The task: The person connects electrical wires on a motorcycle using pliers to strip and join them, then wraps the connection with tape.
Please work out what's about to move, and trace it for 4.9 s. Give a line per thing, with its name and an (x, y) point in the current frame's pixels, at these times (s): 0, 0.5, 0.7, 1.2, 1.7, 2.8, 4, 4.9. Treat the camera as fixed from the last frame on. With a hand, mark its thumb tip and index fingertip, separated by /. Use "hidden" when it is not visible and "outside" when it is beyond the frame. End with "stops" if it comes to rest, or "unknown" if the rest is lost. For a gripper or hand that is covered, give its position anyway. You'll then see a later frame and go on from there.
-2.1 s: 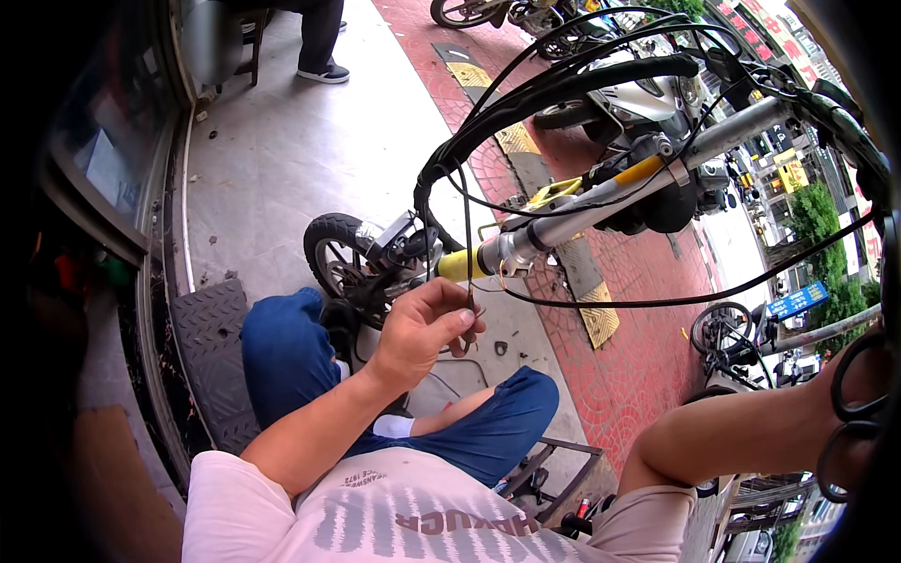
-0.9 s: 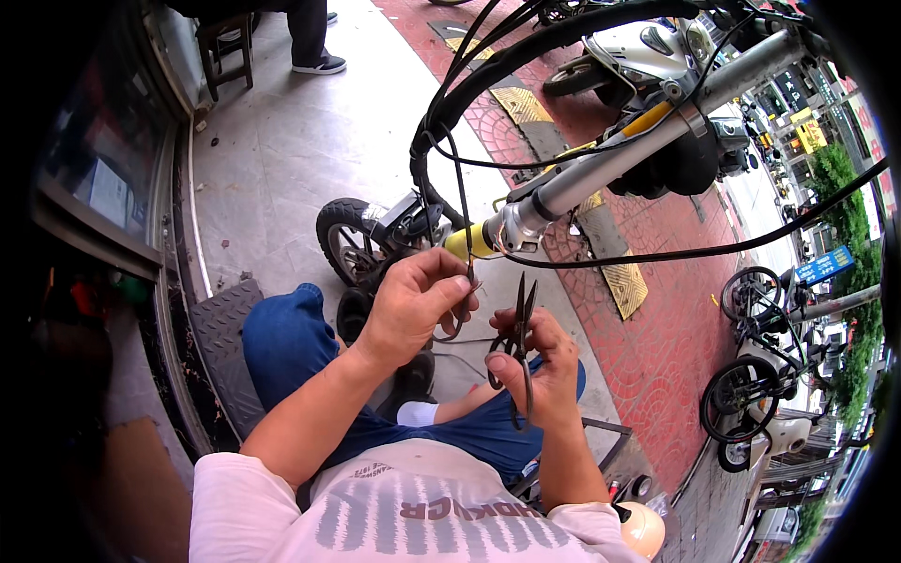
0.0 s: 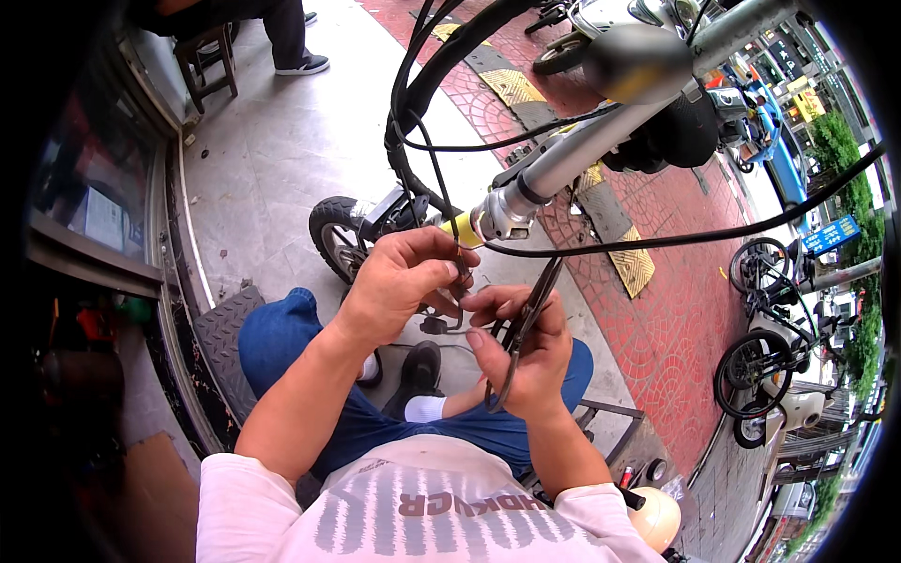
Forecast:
black metal scissors: (522, 328) (504, 284) (503, 274) (510, 274) (513, 277) (519, 278) (514, 332) (499, 319)
thin black electrical cable: (450, 214) (449, 200) (446, 194) (439, 196) (435, 195) (452, 201) (441, 223) (446, 231)
long black cable with exposed colored wires: (683, 239) (691, 176) (716, 202) (730, 236) (708, 241) (688, 244) stops
left hand: (453, 263)/(468, 262) (457, 260)/(457, 256) (455, 255)/(462, 243) (453, 258)/(464, 242) (447, 250)/(459, 239) (464, 256)/(468, 249) (457, 272)/(467, 277) (464, 280)/(487, 274)
right hand: (471, 331)/(507, 309) (469, 276)/(500, 261) (465, 271)/(495, 253) (471, 271)/(500, 247) (472, 267)/(497, 243) (472, 272)/(505, 247) (490, 346)/(501, 311) (482, 355)/(515, 295)

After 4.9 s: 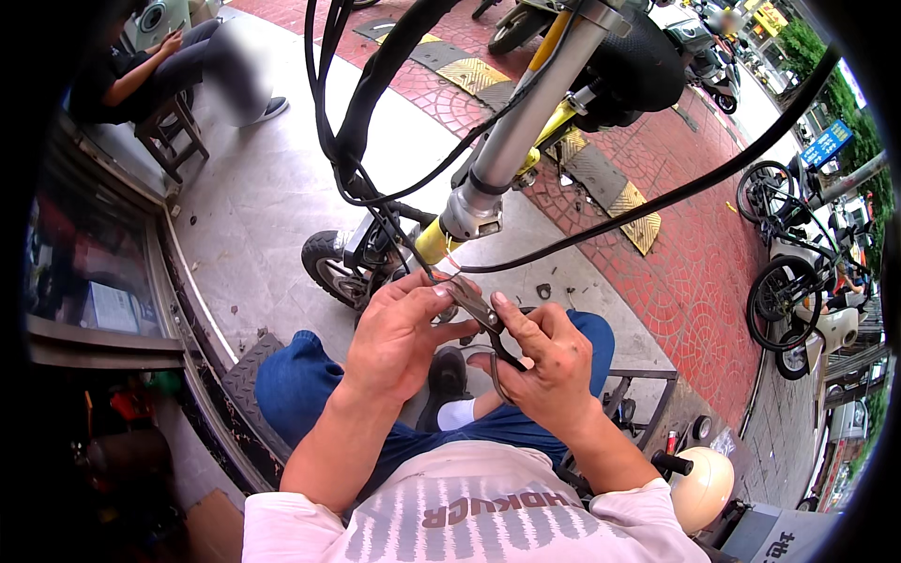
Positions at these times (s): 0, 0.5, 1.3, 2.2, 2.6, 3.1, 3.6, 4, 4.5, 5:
black metal scissors: (489, 321) (492, 322) (495, 319) (496, 315) (498, 313) (486, 331) (588, 314) (630, 408) (634, 480) (644, 484)
thin black electrical cable: (411, 248) (412, 246) (413, 245) (412, 243) (411, 241) (410, 234) (385, 224) (378, 216) (367, 214) (361, 225)
right hand: (482, 360)/(496, 294) (487, 359)/(498, 295) (493, 353)/(501, 294) (495, 350)/(500, 290) (495, 349)/(502, 291) (482, 371)/(491, 308) (568, 339)/(584, 307) (623, 420)/(635, 405) (627, 490)/(644, 480) (643, 473)/(654, 467)

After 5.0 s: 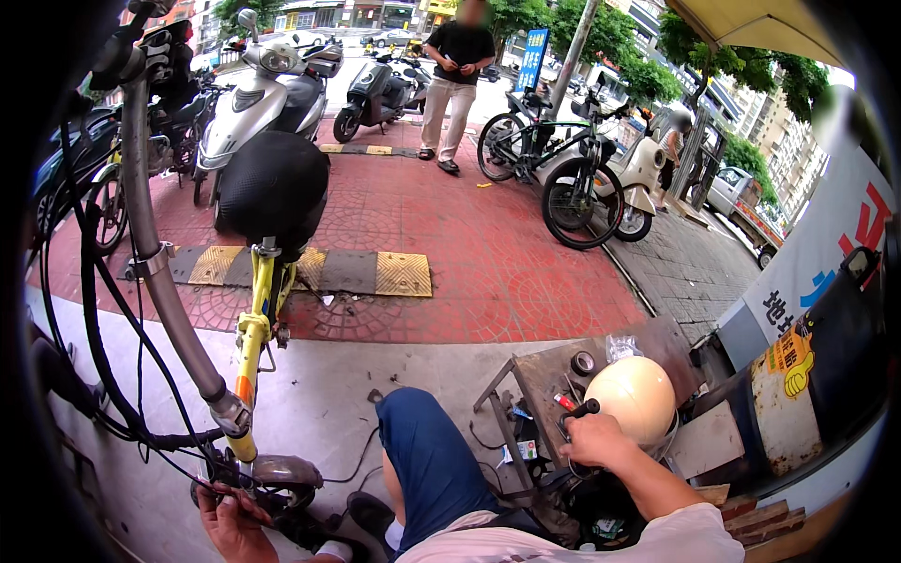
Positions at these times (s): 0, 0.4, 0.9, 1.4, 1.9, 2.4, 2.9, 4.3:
thin black electrical cable: (180, 470) (197, 459) (200, 455) (201, 454) (199, 456) (194, 459) (193, 465) (187, 467)
long black cable with exposed colored wires: (302, 304) (302, 304) (280, 273) (273, 283) (273, 295) (282, 302) (301, 277) (288, 295)
left hand: (222, 496)/(222, 486) (237, 481)/(230, 468) (238, 483)/(226, 460) (238, 482)/(238, 473) (235, 484)/(231, 476) (232, 487)/(235, 483) (229, 492)/(234, 487) (226, 501)/(228, 498)
right hand: (561, 449)/(568, 435) (282, 497)/(273, 489) (247, 479)/(246, 471) (244, 478)/(237, 471) (248, 486)/(239, 479) (249, 486)/(238, 478) (244, 444)/(244, 436) (231, 484)/(231, 484)

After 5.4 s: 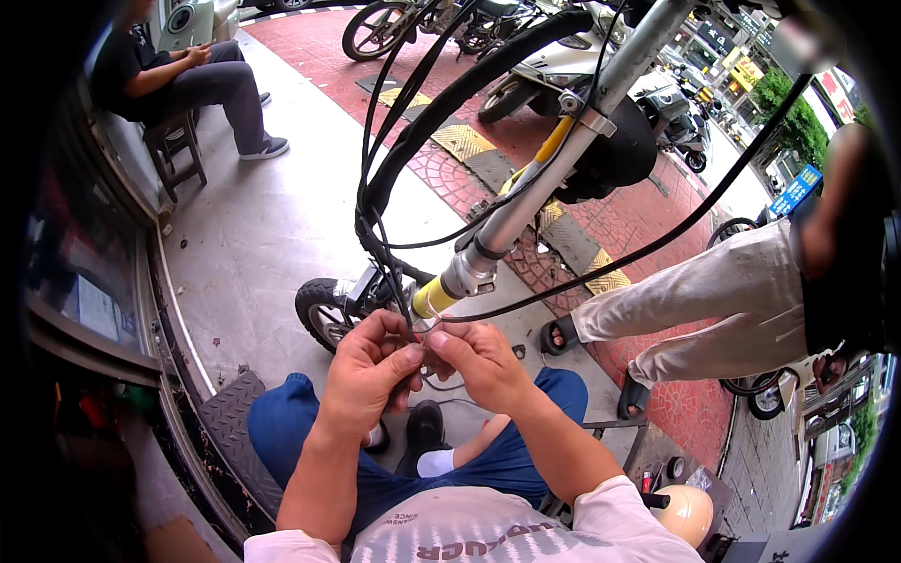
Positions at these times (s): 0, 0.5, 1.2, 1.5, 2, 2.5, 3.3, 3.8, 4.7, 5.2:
thin black electrical cable: (398, 289) (401, 287) (401, 291) (399, 293) (399, 294) (404, 291) (377, 287) (393, 286) (407, 288) (399, 289)
long black cable with exposed colored wires: (655, 246) (648, 246) (610, 265) (615, 263) (613, 265) (611, 265) (621, 145) (617, 144) (638, 254) (638, 254)
left hand: (420, 344)/(413, 337) (425, 351)/(417, 341) (418, 356)/(416, 344) (420, 355)/(418, 343) (420, 358)/(416, 344) (422, 355)/(418, 343) (394, 332)/(398, 324) (400, 342)/(415, 338) (432, 333)/(438, 335) (407, 332)/(409, 333)
right hand: (435, 334)/(425, 358) (434, 348)/(429, 346) (429, 347)/(424, 347) (442, 342)/(436, 335) (442, 346)/(436, 334) (429, 348)/(425, 346) (413, 350)/(418, 348) (419, 371)/(414, 369) (483, 347)/(479, 337) (517, 348)/(516, 354)

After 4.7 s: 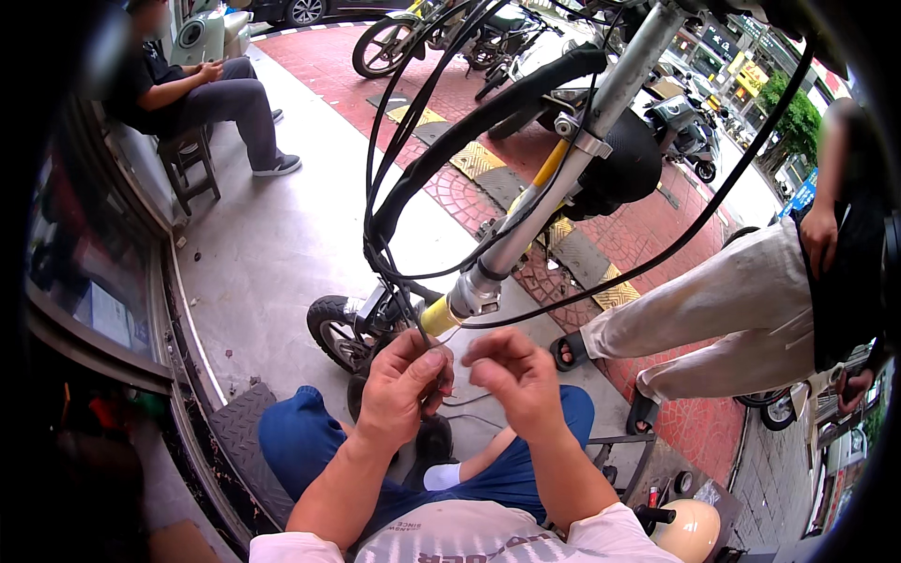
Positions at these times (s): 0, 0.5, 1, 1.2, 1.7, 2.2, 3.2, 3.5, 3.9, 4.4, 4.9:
thin black electrical cable: (410, 307) (403, 308) (378, 291) (387, 296) (410, 308) (410, 302) (408, 304) (409, 304) (402, 306) (382, 289) (404, 296)
long black cable with exposed colored wires: (662, 256) (662, 256) (662, 256) (662, 256) (662, 256) (662, 256) (642, 271) (644, 268) (630, 267) (596, 165) (627, 170)
left hand: (433, 350)/(439, 352) (411, 348)/(412, 349) (383, 330)/(392, 326) (391, 331)/(396, 329) (425, 345)/(429, 347) (427, 354)/(432, 347) (427, 354)/(429, 349) (430, 351)/(431, 350) (422, 351)/(423, 352) (407, 324)/(411, 323) (428, 330)/(439, 317)
right hand: (481, 364)/(479, 355) (516, 365)/(515, 371) (668, 480)/(672, 479) (657, 481)/(667, 482) (660, 478)/(666, 478) (563, 403)/(571, 391) (459, 357)/(468, 342) (466, 363)/(463, 351) (439, 358)/(441, 353) (431, 339)/(440, 323) (451, 346)/(461, 337)

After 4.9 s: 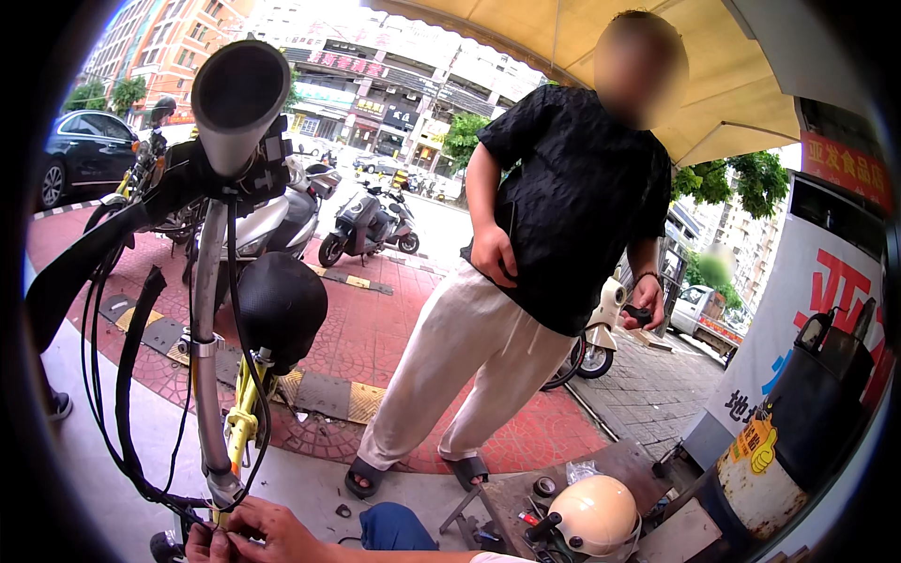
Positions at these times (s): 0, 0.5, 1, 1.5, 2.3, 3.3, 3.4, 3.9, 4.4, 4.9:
long black cable with exposed colored wires: (245, 352) (246, 364) (249, 377) (275, 426) (274, 424) (271, 426) (270, 427) (260, 435) (249, 443) (249, 445)
right hand: (233, 540)/(235, 530) (225, 535)/(226, 538) (248, 525)/(233, 521) (249, 518)/(241, 519) (241, 511)/(230, 510) (236, 513)/(224, 510) (235, 514)/(224, 510) (234, 528)/(224, 512) (234, 539)/(220, 519) (230, 540)/(224, 530)

